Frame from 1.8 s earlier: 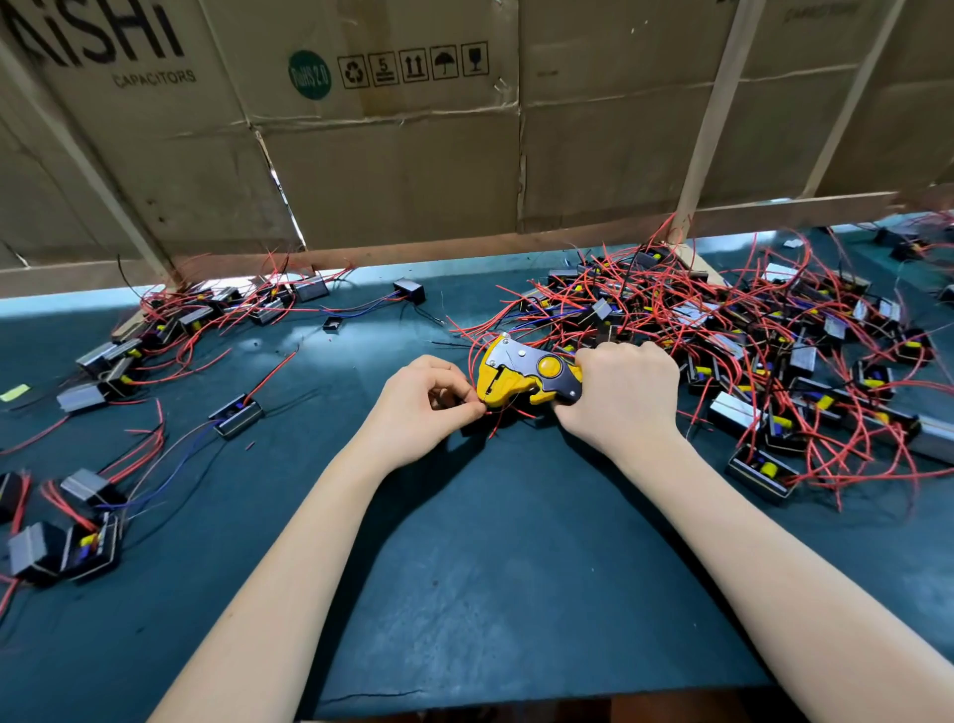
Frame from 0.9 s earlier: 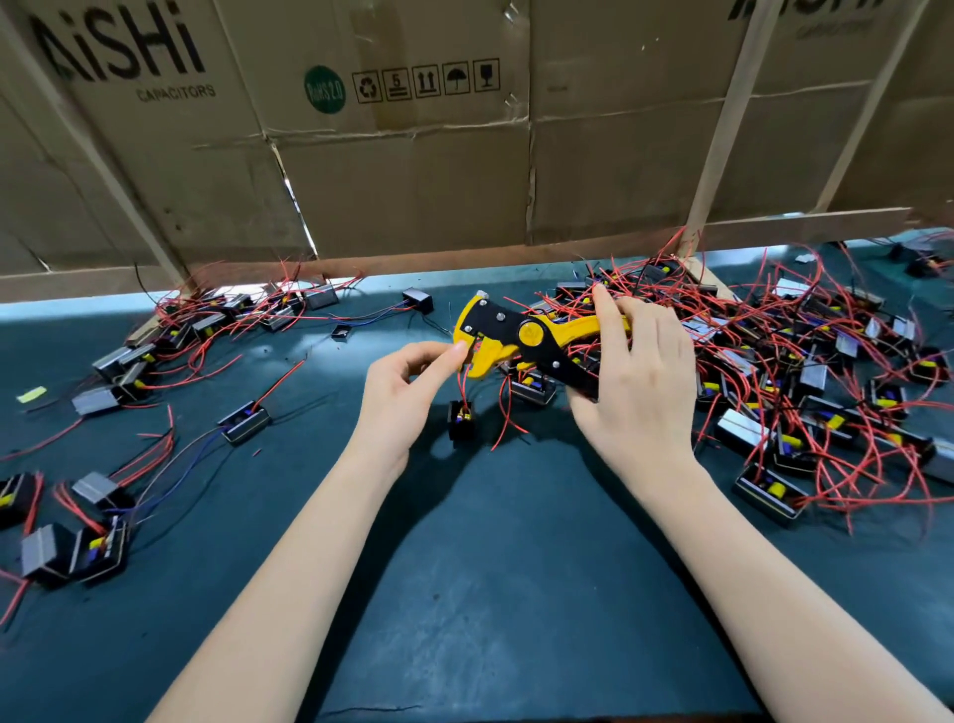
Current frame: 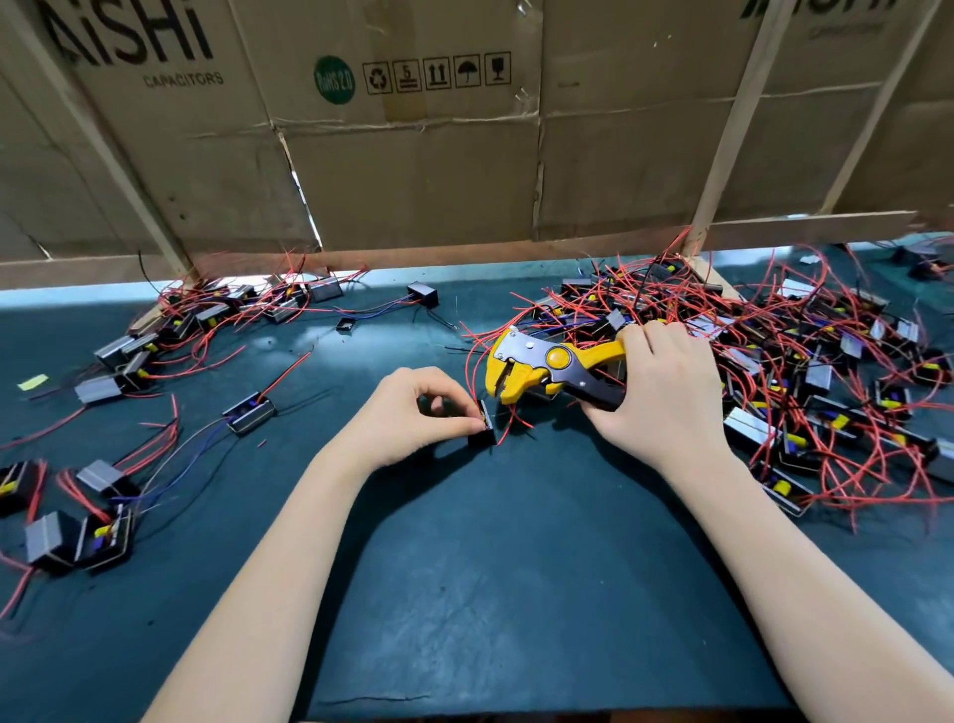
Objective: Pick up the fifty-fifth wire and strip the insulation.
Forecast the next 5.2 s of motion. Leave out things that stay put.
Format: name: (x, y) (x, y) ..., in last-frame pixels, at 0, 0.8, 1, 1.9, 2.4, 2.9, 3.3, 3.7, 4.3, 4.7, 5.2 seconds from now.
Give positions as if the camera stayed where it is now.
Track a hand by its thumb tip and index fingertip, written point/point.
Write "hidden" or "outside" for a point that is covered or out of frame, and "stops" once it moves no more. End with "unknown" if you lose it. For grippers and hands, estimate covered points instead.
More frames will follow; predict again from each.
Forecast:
yellow and black wire stripper: (556, 364) (569, 357) (562, 363) (553, 365) (552, 361) (579, 346) (565, 355) (553, 354) (555, 364) (560, 360) (577, 346)
small black module with wires: (481, 425) (491, 426) (491, 428) (488, 429) (486, 428) (450, 396) stops
left hand: (483, 430)/(481, 422) (506, 432)/(508, 432) (499, 422)/(498, 424) (499, 420)/(485, 428) (495, 415)/(489, 425) (469, 396)/(465, 393) (478, 407)/(470, 395) (480, 405)/(473, 399) (479, 396)/(481, 393) (467, 395)/(477, 388) (485, 395)/(487, 387)
right hand: (585, 394)/(632, 357) (595, 385)/(644, 351) (594, 391)/(636, 343) (586, 377)/(632, 337) (593, 366)/(631, 362) (603, 373)/(653, 338) (598, 386)/(641, 340) (585, 381)/(624, 335) (591, 390)/(631, 344) (592, 395)/(636, 341) (604, 381)/(654, 342)

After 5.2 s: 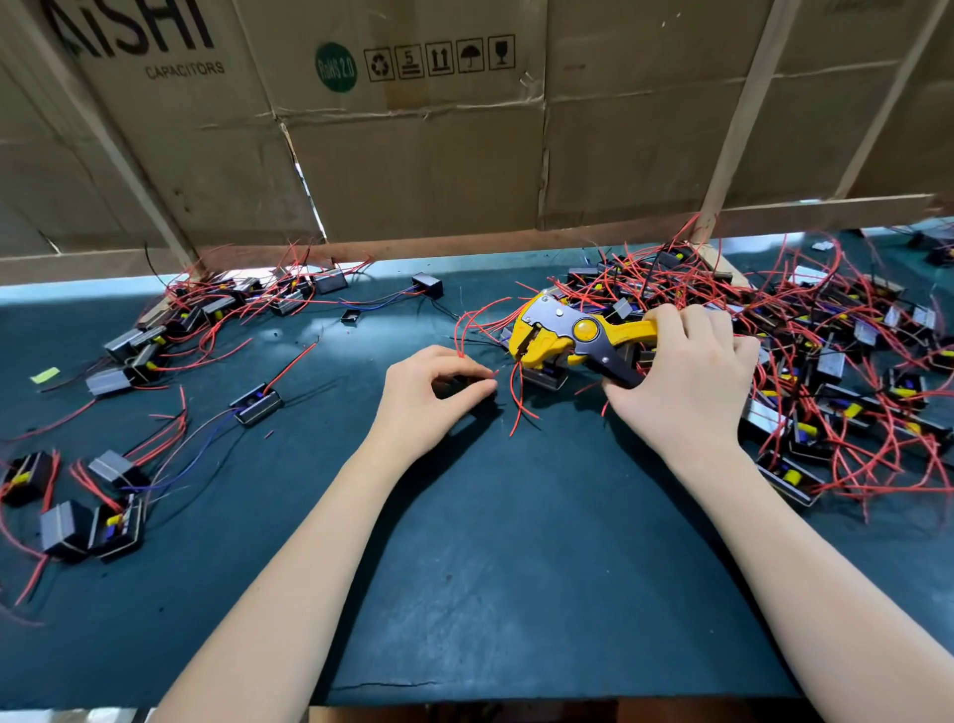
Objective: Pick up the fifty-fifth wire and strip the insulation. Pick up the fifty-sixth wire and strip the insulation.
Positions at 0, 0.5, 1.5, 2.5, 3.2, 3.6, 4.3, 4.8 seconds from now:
yellow and black wire stripper: (583, 335) (586, 334) (557, 349) (615, 305) (596, 322) (584, 328) (586, 328) (599, 325)
small black module with wires: (452, 386) (457, 378) (459, 391) (546, 397) stops
black module with red and blue wires: (255, 404) (255, 404) (255, 404) hidden (464, 412) (462, 415) (453, 423) (459, 436)
left hand: (490, 385)/(492, 377) (504, 371)/(501, 373) (506, 393)/(491, 396) (289, 366)/(285, 351) (495, 360)/(495, 366) (493, 361)/(495, 371) (485, 352)/(505, 368) (511, 378)/(511, 399)
right hand: (611, 371)/(662, 330) (610, 373)/(661, 333) (593, 372)/(636, 361) (615, 338)/(678, 309) (598, 355)/(659, 326) (591, 363)/(642, 332) (596, 360)/(650, 357) (602, 356)/(664, 329)

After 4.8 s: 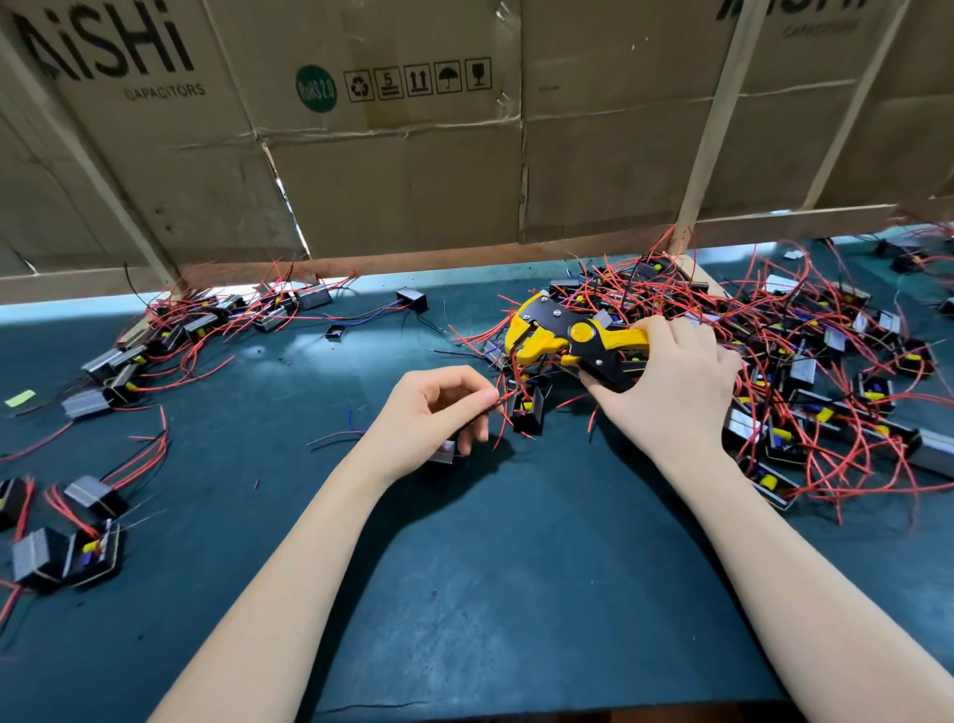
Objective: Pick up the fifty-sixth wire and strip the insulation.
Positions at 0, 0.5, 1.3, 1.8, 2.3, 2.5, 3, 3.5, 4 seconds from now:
yellow and black wire stripper: (580, 337) (561, 347) (565, 329) (561, 336) (595, 312) (599, 309) (536, 358) (445, 370) (600, 277)
black module with red and blue wires: (443, 450) (443, 450) (451, 430) (444, 430) (525, 341) stops
left hand: (493, 392)/(494, 412) (481, 382)/(478, 401) (471, 354)/(475, 381) (472, 365)/(474, 387) (449, 357)/(434, 372) (435, 362)/(418, 402) (479, 390)/(499, 376) (360, 370)/(379, 358) (328, 375)/(347, 357)
right hand: (583, 367)/(642, 340) (568, 376)/(623, 343) (568, 359)/(620, 327) (568, 361)/(616, 350) (594, 341)/(650, 314) (597, 341)/(656, 311) (531, 407)/(553, 374) (446, 421)/(463, 417) (565, 279)/(556, 307)

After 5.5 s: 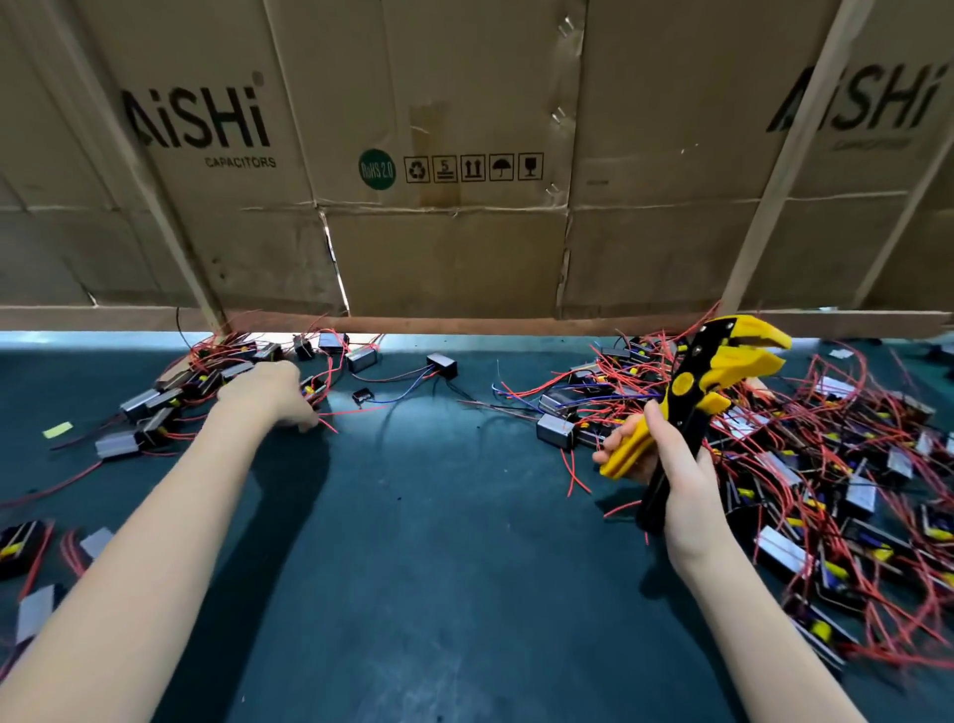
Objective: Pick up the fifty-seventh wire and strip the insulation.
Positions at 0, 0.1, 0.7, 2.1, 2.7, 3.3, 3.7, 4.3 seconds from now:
yellow and black wire stripper: (686, 391) (698, 393) (723, 392) (614, 434) (603, 436) (596, 440) stops
black module with long red wires: hidden hidden (474, 503) (485, 532) stops
left hand: (304, 416)/(283, 402) (278, 397)/(250, 384) (467, 520)/(462, 489) (501, 459)/(517, 467) (515, 470)/(526, 494) (513, 474)/(523, 497) (518, 470)/(524, 499) (509, 466)/(504, 486)
right hand: (646, 410)/(622, 438) (652, 410)/(627, 439) (667, 408)/(644, 438) (613, 468)/(668, 447) (614, 474)/(665, 447) (619, 480)/(657, 462) (609, 480)/(656, 467) (612, 482)/(658, 449)

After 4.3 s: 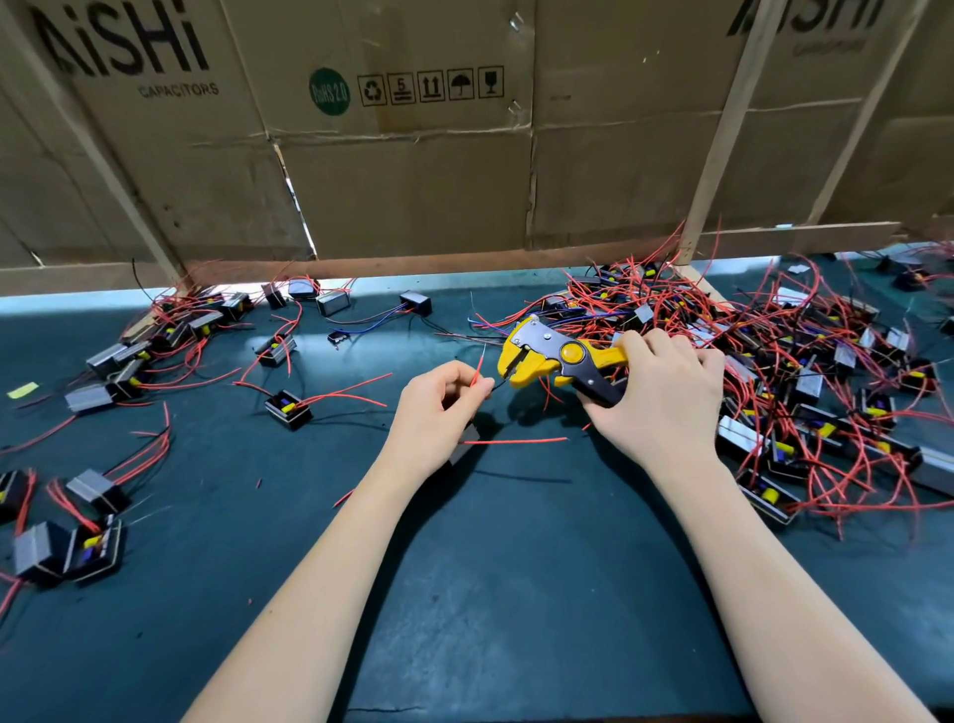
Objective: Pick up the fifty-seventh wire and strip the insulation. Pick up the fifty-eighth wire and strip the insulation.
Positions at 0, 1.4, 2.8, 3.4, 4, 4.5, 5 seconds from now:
yellow and black wire stripper: (569, 358) (601, 328) (587, 344) (580, 349) (581, 348) (576, 351) (565, 354)
black module with long red wires: (462, 443) (547, 383) stops
black and yellow module with red wires: (288, 408) (288, 408) (443, 419) (449, 462) (447, 467) (466, 424) (469, 421)
left hand: (487, 381)/(483, 400) (447, 359)/(447, 306) (475, 431)/(478, 431) (474, 414)/(468, 425) (478, 456)/(476, 457) (487, 395)/(488, 406) (483, 387)/(487, 397)
right hand: (584, 392)/(626, 356) (603, 367)/(658, 335) (596, 376)/(642, 349) (590, 382)/(633, 351) (590, 378)/(633, 345) (589, 390)/(629, 356) (571, 387)/(615, 362)

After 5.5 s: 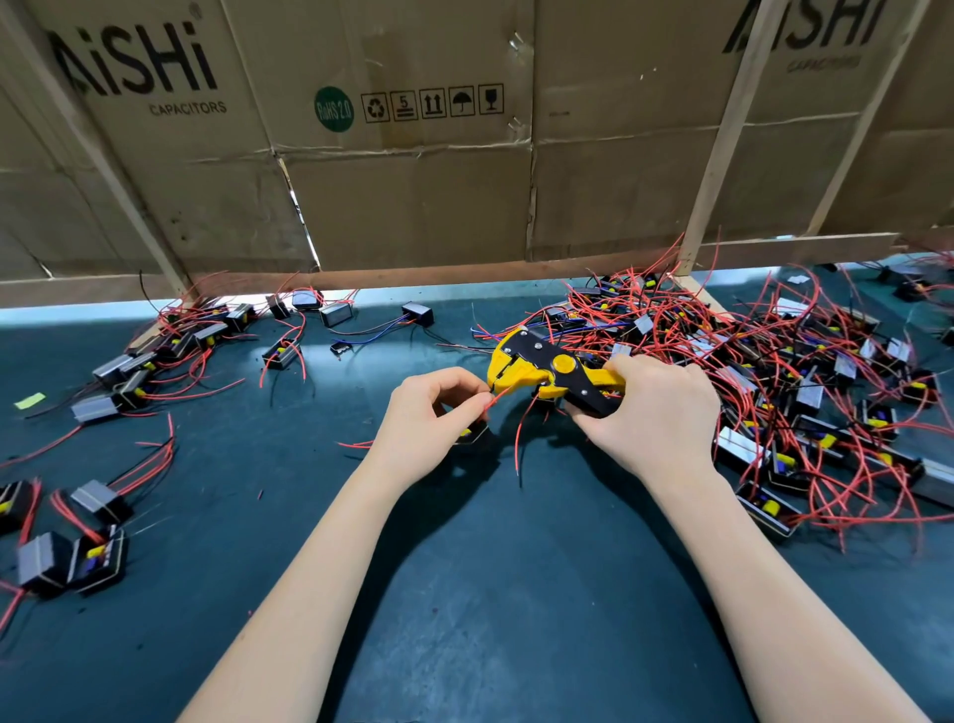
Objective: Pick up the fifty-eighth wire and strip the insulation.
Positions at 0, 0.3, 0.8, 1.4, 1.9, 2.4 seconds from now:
yellow and black wire stripper: (562, 370) (575, 361) (559, 373) (560, 380) (577, 349) (582, 331)
black and yellow module with red wires: (470, 429) (463, 427) (470, 430) (475, 441) (471, 435) (559, 416)
left hand: (486, 396)/(489, 405) (472, 395)/(474, 395) (472, 405)/(489, 411) (474, 415)/(490, 419) (479, 460)/(483, 398) (548, 435)/(550, 374)
right hand: (565, 398)/(612, 399) (579, 389)/(628, 368) (569, 406)/(614, 381) (567, 402)/(611, 397) (568, 376)/(621, 356) (563, 359)/(607, 333)

